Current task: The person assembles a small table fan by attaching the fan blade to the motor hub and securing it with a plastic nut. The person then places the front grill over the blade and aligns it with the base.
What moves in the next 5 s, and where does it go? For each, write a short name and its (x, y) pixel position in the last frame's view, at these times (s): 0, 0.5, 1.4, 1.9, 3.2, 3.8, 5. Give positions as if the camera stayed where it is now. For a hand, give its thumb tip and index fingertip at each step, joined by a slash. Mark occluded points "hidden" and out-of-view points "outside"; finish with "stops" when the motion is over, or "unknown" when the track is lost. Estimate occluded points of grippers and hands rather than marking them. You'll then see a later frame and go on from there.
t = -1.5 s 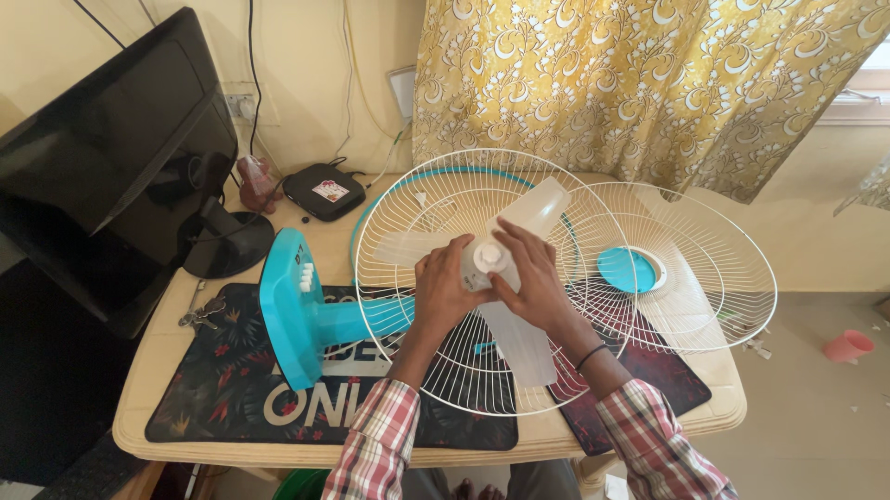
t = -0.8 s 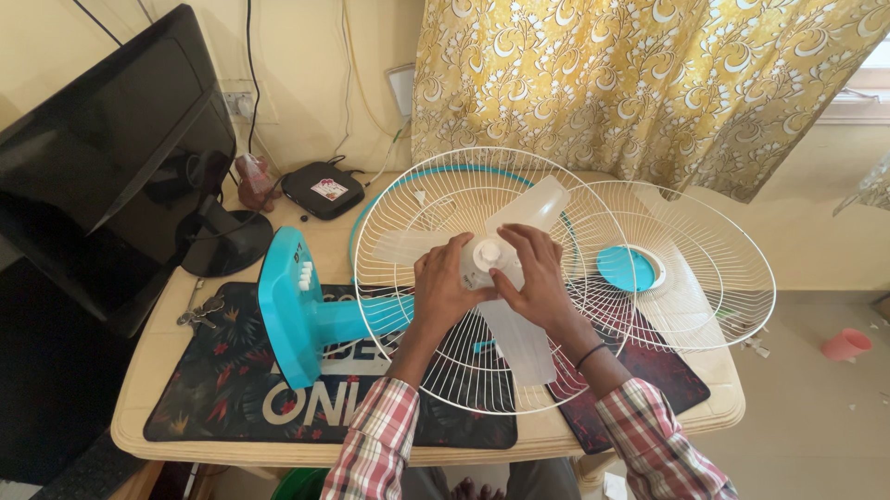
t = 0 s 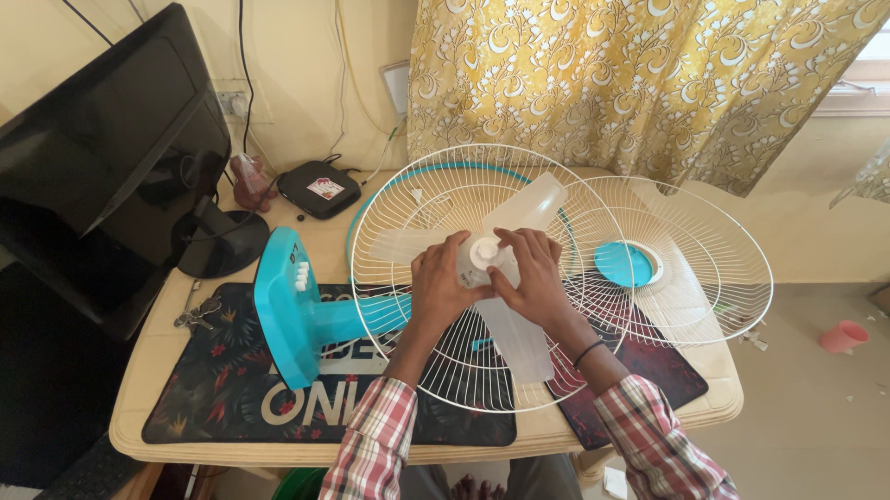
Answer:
right hand: (493, 274)/(497, 231) (492, 271)/(503, 226) (490, 269)/(489, 247) (489, 265)/(485, 250) (490, 243)/(496, 228) (489, 280)/(472, 253) (488, 260)/(486, 230)

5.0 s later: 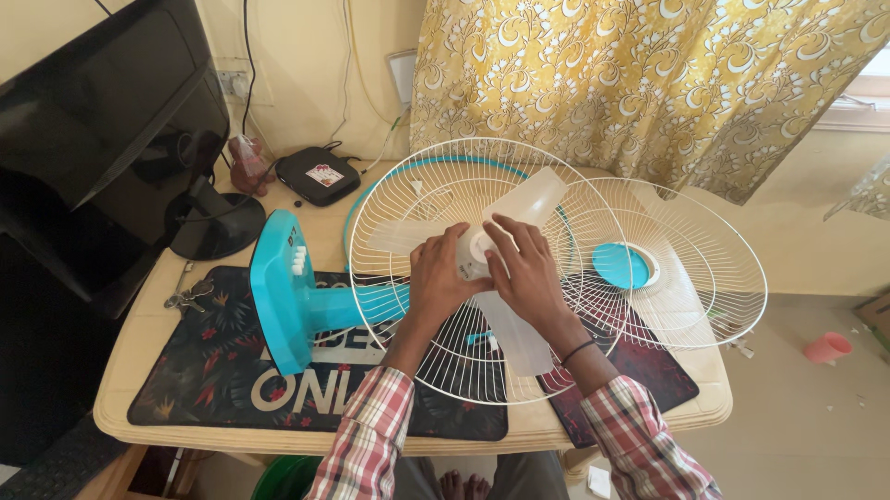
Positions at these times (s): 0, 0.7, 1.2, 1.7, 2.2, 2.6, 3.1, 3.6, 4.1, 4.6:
right hand: (489, 254)/(489, 224) (470, 237)/(484, 232) (488, 269)/(476, 242) (471, 234)/(504, 224) (476, 243)/(486, 235) (476, 251)/(487, 233) (470, 245)/(506, 249) (477, 261)/(499, 244) (482, 261)/(490, 242) (473, 248)/(507, 243)

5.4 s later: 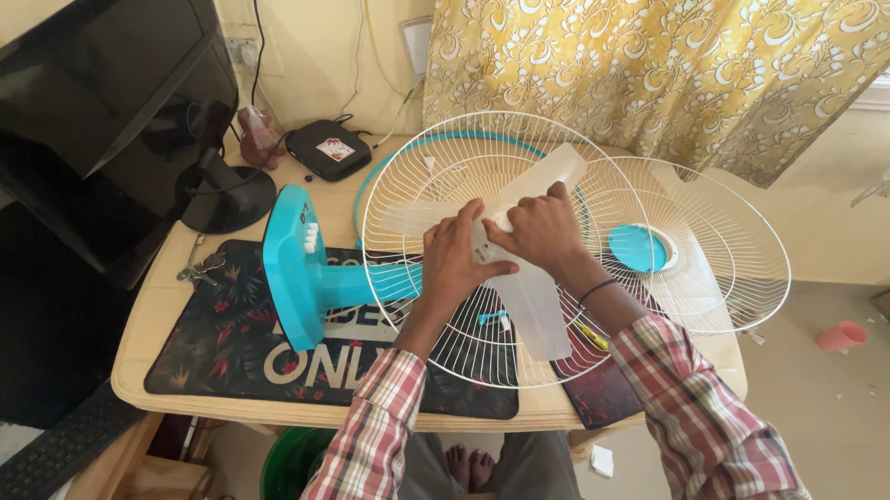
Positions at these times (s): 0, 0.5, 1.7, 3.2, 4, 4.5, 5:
right hand: (488, 223)/(530, 233) (485, 235)/(528, 228) (484, 225)/(529, 234) (525, 228)/(521, 217) (483, 232)/(525, 239) (488, 228)/(525, 241) (485, 235)/(525, 236)

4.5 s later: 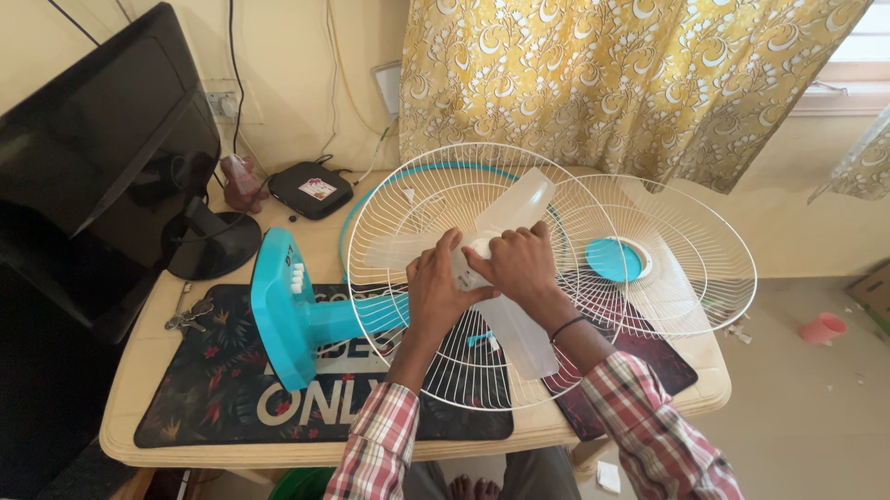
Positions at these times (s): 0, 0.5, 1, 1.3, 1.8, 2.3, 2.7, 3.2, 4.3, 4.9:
right hand: (466, 251)/(503, 261) (464, 257)/(503, 257) (472, 263)/(505, 253) (466, 260)/(502, 249) (461, 242)/(500, 256) (467, 245)/(506, 253) (468, 249)/(504, 247) (468, 258)/(499, 244) (471, 247)/(481, 239) (474, 252)/(473, 243)

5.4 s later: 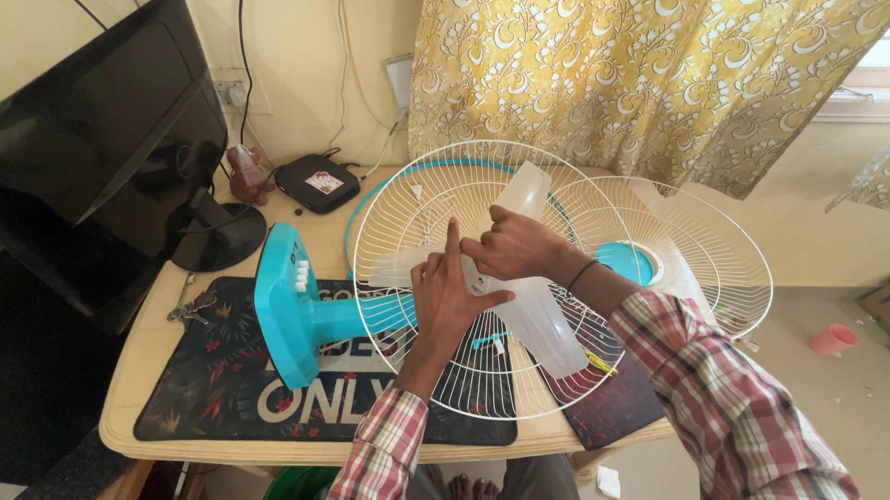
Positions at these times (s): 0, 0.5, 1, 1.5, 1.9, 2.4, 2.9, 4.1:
left hand: (517, 304)/(448, 224) (512, 300)/(447, 222) (514, 305)/(451, 224) (516, 307)/(450, 225) (516, 306)/(450, 226) (513, 305)/(449, 225) (510, 307)/(451, 225) (401, 369)/(360, 340)
right hand: (477, 259)/(484, 249) (466, 245)/(506, 249) (480, 245)/(512, 263) (482, 249)/(516, 261) (478, 252)/(514, 260) (476, 254)/(513, 255) (547, 276)/(562, 284) (599, 347)/(585, 369)

